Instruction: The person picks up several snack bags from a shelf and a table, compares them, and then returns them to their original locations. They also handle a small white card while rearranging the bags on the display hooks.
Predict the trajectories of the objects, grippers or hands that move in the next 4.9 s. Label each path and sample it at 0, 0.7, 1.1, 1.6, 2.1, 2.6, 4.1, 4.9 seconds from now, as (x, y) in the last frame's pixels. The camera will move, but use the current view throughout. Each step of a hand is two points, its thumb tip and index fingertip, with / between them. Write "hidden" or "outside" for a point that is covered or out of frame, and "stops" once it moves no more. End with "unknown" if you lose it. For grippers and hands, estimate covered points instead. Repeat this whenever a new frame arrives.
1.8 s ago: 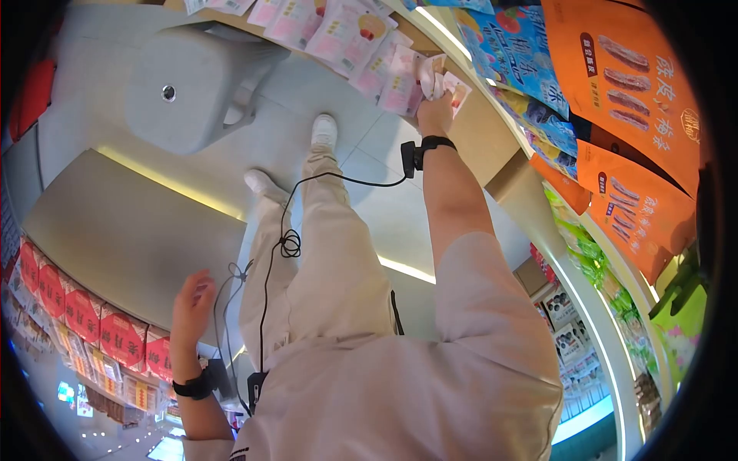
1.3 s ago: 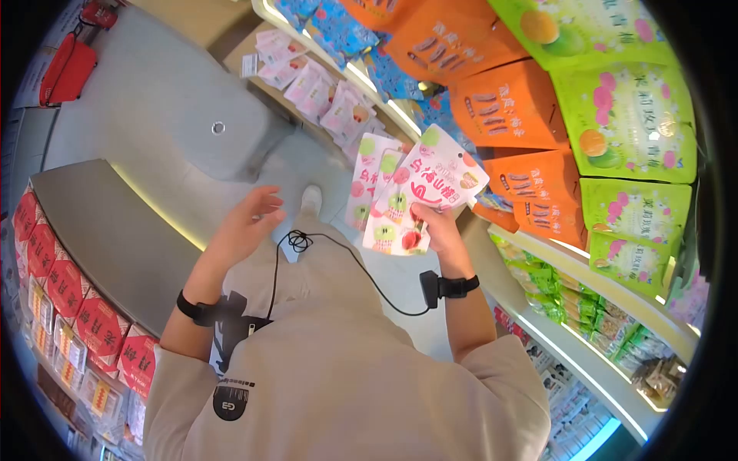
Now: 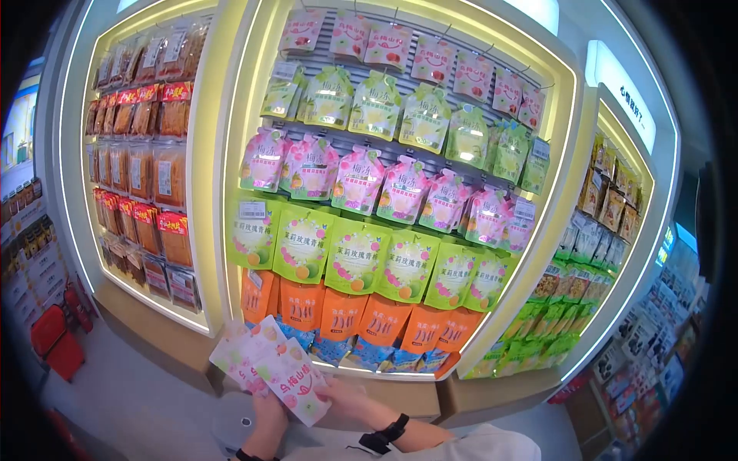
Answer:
pink hawthorn snack bag: (296, 385) (460, 64) (450, 42) (445, 42) (437, 52) (436, 59) stops
pink hawthorn snack bag: (263, 357) (209, 344) (211, 322) (218, 320) (213, 320) (212, 331) (488, 133) (494, 62)
pink hawthorn snack bag: (235, 355) (182, 336) (183, 316) (190, 314) (184, 315) (180, 324) (288, 344) (289, 342)
left hand: (274, 379)/(268, 367) (225, 359)/(219, 354) (238, 342)/(223, 333) (245, 343)/(229, 331) (227, 332)/(214, 334) (225, 344)/(213, 340) (310, 368)/(301, 355) (315, 360)/(306, 357)
right hand: (314, 388)/(306, 382) (475, 82)/(472, 72) (464, 55)/(461, 47) (458, 55)/(456, 47) (446, 66)/(449, 60) (436, 66)/(441, 61) (495, 149)/(500, 131) (500, 68)/(502, 59)

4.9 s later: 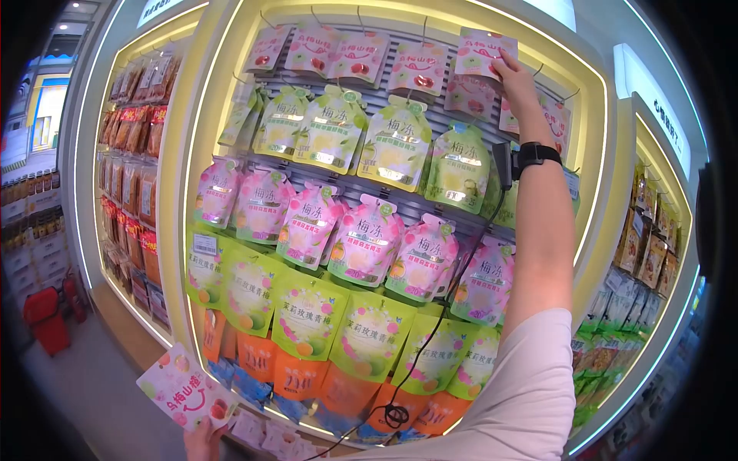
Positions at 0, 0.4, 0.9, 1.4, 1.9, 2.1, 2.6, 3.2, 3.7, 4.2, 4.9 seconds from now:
pink hawthorn snack bag: (485, 55) (484, 55) (472, 79) stops
pink hawthorn snack bag: (187, 391) (185, 386) (194, 391) (205, 392) (216, 388) (245, 369) (538, 103) (540, 88) (526, 106) stops
left hand: (207, 419)/(207, 412) (207, 415)/(206, 406) (216, 418)/(218, 411) (229, 423)/(223, 404) (236, 422)/(230, 401) (260, 430)/(260, 409) (255, 419)/(258, 417) (289, 416)/(292, 414) (292, 413)/(295, 412) (298, 413)/(301, 411) (291, 414)/(295, 412)
right hand: (494, 61)/(498, 52) (493, 60)/(496, 53) (475, 89)/(480, 83) (337, 272)/(335, 225) (246, 416)/(233, 381) (282, 397)/(265, 371) (544, 119)/(547, 101) (549, 97)/(548, 84) (531, 111)/(530, 100) (531, 129)/(528, 112) (553, 111)/(551, 112)

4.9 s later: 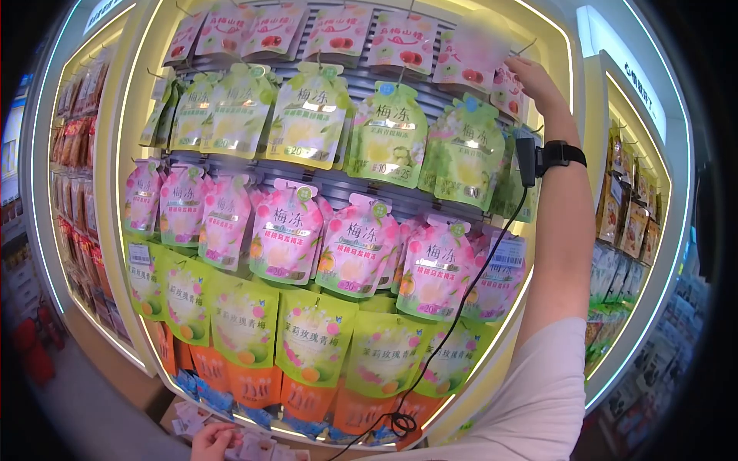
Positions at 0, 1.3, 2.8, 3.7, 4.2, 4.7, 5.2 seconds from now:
pink hawthorn snack bag: hidden (289, 459) (273, 439) (288, 458) (222, 445) hidden (558, 63)
left hand: (229, 432)/(235, 429) outside outside/(260, 460) (275, 460)/(278, 459) (188, 441)/(193, 434) (157, 411)/(160, 402) (186, 398)/(186, 389)
right hand: (504, 59)/(503, 62) outside (283, 440)/(281, 438) outside (206, 457)/(225, 427) (513, 193)/(530, 160) (555, 71)/(556, 60)

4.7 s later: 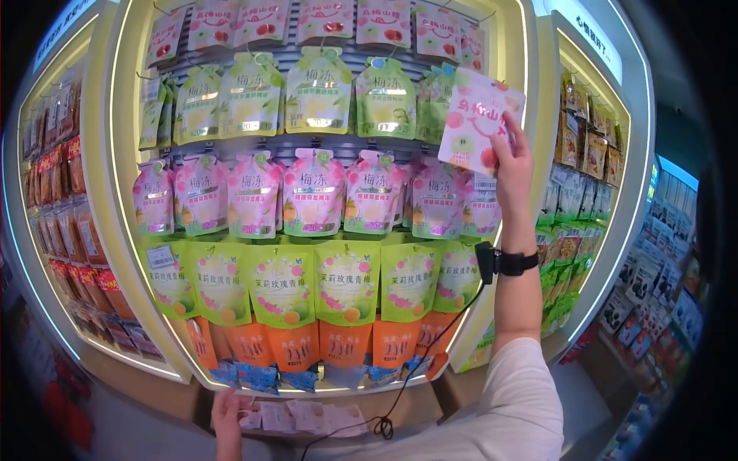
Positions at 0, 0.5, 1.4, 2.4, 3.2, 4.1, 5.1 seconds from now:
pink hawthorn snack bag: (481, 122) (507, 41) (499, 31) (478, 48) hidden (293, 26) (293, 26)
small white card: hidden hidden hidden hidden (401, 440) hidden (461, 419)
left hand: (234, 400)/(233, 390) (260, 372)/(256, 365) (279, 364)/(276, 358) (244, 390)/(241, 383) (81, 434)/(78, 425) unknown
right hand: (495, 136)/(502, 114) (513, 41)/(514, 30) (510, 33)/(508, 24) (479, 43)/(479, 34) (398, 433)/(398, 434) (398, 419)/(392, 418) (412, 454)/(413, 456)

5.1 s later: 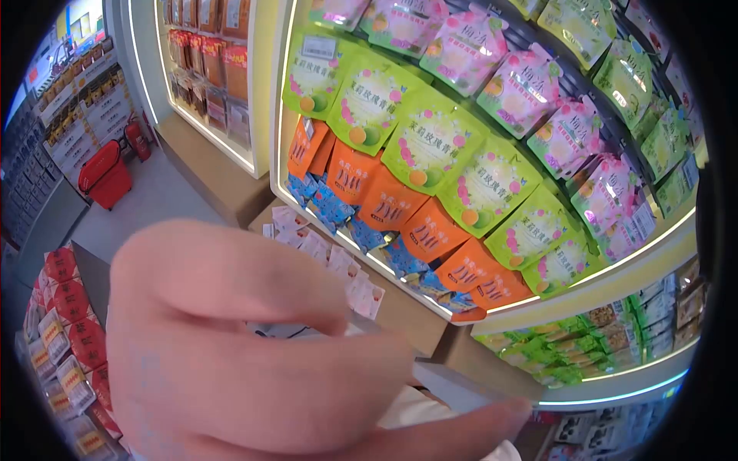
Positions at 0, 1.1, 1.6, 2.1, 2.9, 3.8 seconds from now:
pink hawthorn snack bag: (366, 297) (369, 298) (372, 297) (374, 297) (300, 259) hidden
pink hawthorn snack bag: hidden (349, 272) (360, 282) (358, 291) (186, 248) (106, 214)
bunch of pink snack bags: (343, 266) (347, 273) (359, 285) (358, 294) (192, 235) (104, 190)
left hand: (449, 420)/(486, 365) (345, 278)/(332, 271) (362, 294)/(358, 289) (360, 303)/(356, 296) (192, 263)/(190, 247) (114, 222)/(110, 215)
right hand: (386, 370)/(385, 372) (369, 294)/(379, 301) (375, 293)/(374, 294) (376, 294)/(370, 295) (303, 263)/(296, 256) unknown

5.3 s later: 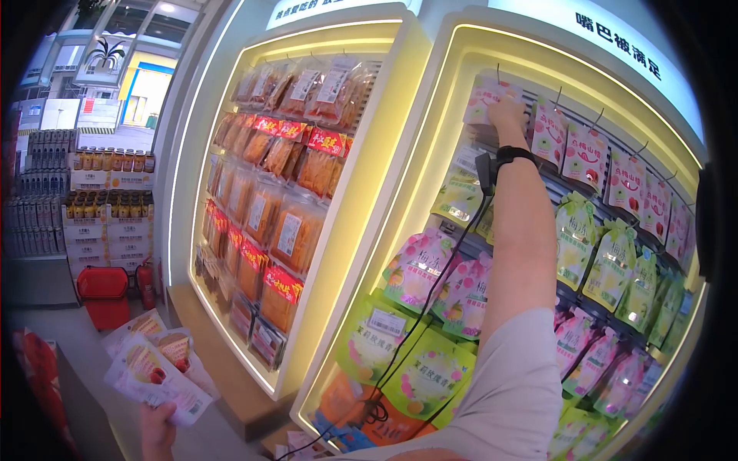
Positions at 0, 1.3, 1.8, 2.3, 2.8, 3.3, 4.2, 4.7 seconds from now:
pink hawthorn snack bag: (158, 381) (305, 407) (583, 151) (570, 110) (568, 121) (547, 125) hidden hidden
bunch of pink snack bags: (159, 363) (224, 363) (247, 379) (239, 381) (234, 381) (230, 385) (194, 406) (197, 433)
left hand: (171, 410)/(160, 381) (226, 391)/(235, 380) (242, 401)/(252, 390) (236, 403)/(243, 392) (231, 403)/(238, 392) (228, 408)/(235, 396) (189, 428)/(191, 414) (185, 448)/(191, 446)
right hand: (496, 105)/(506, 99) (350, 417)/(336, 411) (605, 176)/(627, 162) (574, 115)/(586, 113) (566, 115)/(580, 118) (544, 128)/(546, 133) (258, 422)/(251, 398) (216, 446)/(209, 430)

